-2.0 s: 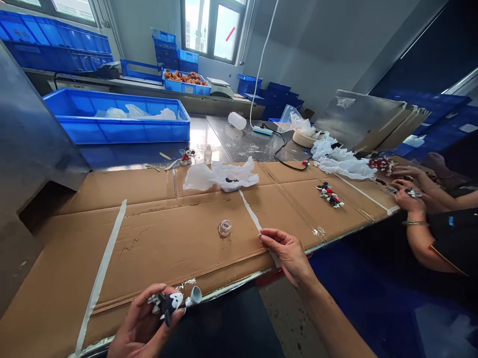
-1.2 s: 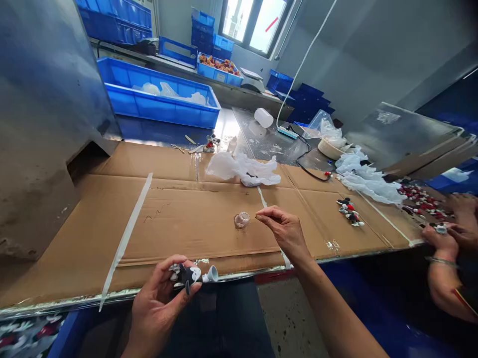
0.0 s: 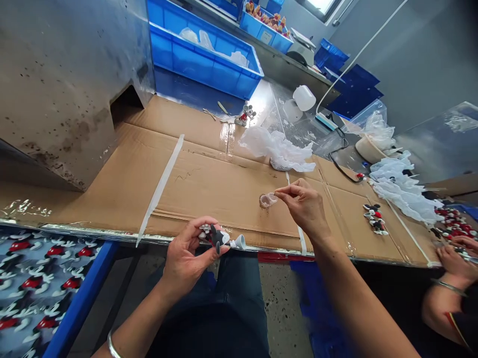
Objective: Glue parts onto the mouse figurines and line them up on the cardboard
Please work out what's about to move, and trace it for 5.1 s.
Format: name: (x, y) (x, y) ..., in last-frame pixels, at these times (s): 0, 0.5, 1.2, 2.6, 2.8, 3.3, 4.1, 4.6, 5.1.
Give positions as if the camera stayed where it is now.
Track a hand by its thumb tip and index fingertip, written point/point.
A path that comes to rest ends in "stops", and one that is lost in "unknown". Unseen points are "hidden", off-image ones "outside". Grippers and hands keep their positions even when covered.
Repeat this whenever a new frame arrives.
mouse figurine with megaphone: (218, 238) (218, 236) (232, 266) (250, 302) (249, 300) (250, 301) (251, 305) (253, 305) (246, 302)
tiny black nose piece: (273, 193) (272, 193) (282, 252) (261, 291) (259, 290) (259, 290) hidden hidden hidden
left hand: (227, 245)/(218, 224) (226, 247)/(217, 224) (238, 275)/(232, 257) (244, 307)/(258, 293) (244, 307)/(257, 293) (245, 305)/(258, 293) (247, 309)/(258, 296) (250, 306)/(260, 297) (251, 305)/(246, 291)
right hand: (276, 188)/(273, 193) (275, 188)/(272, 194) (289, 248)/(289, 253) (267, 288)/(261, 296) (266, 287)/(260, 295) (265, 288)/(259, 297) (261, 287)/(257, 302) (267, 285)/(254, 289) (266, 284)/(256, 291)

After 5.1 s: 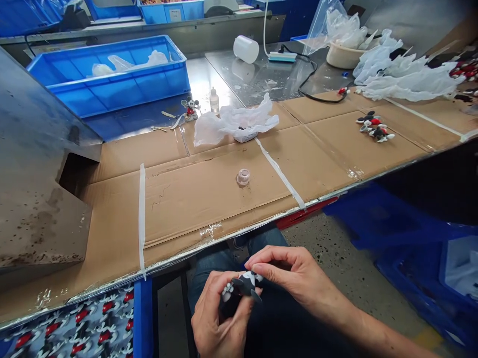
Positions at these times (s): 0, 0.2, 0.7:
mouse figurine with megaphone: (245, 285) (247, 286) (258, 294)
left hand: (253, 285)/(241, 276) (254, 287)/(245, 278) (256, 295)/(257, 294)
right hand: (250, 264)/(249, 272) (251, 266)/(254, 279) (266, 268)/(256, 276)

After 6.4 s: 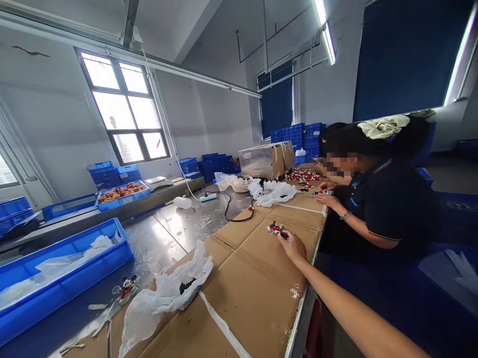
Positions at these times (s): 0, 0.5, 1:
mouse figurine with megaphone: (280, 232) outside hidden
right hand: (278, 230)/(279, 232) outside unknown

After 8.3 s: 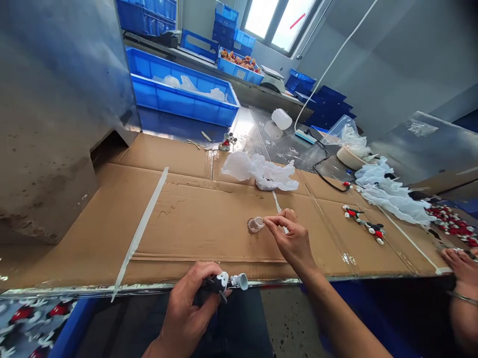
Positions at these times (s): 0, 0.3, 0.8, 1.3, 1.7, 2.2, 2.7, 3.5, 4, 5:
mouse figurine with megaphone: (220, 282) (221, 284) (221, 282) (220, 286) (218, 283) (223, 293) (227, 315) (241, 342) (243, 352) (243, 352)
tiny black nose piece: (262, 220) (271, 221) (266, 221) (260, 221) (260, 224) (282, 234) (266, 221) (253, 323) (251, 333) (249, 336)
left hand: (224, 285)/(224, 276) (223, 287)/(224, 276) (225, 287)/(225, 277) (226, 290)/(226, 281) (225, 289)/(220, 274) (222, 296)/(221, 291) (233, 318)/(229, 310) (239, 344)/(244, 338) (239, 350)/(249, 349) (241, 352)/(248, 352)
right hand: (266, 219)/(263, 224) (273, 220)/(271, 221) (269, 220)/(268, 224) (264, 217)/(263, 226) (263, 218)/(263, 226) (282, 228)/(281, 234) (268, 215)/(267, 224) (258, 318)/(260, 340) (256, 324)/(256, 348) (252, 325)/(250, 350)

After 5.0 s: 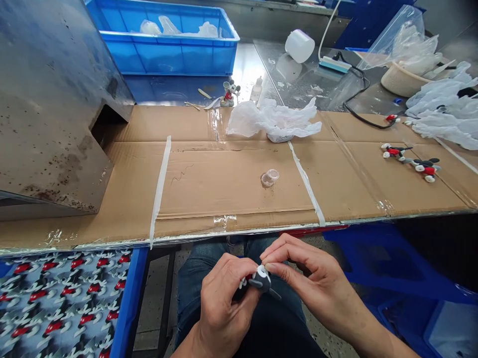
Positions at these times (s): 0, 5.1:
right hand: (267, 259)/(266, 275) (400, 131)/(404, 131)

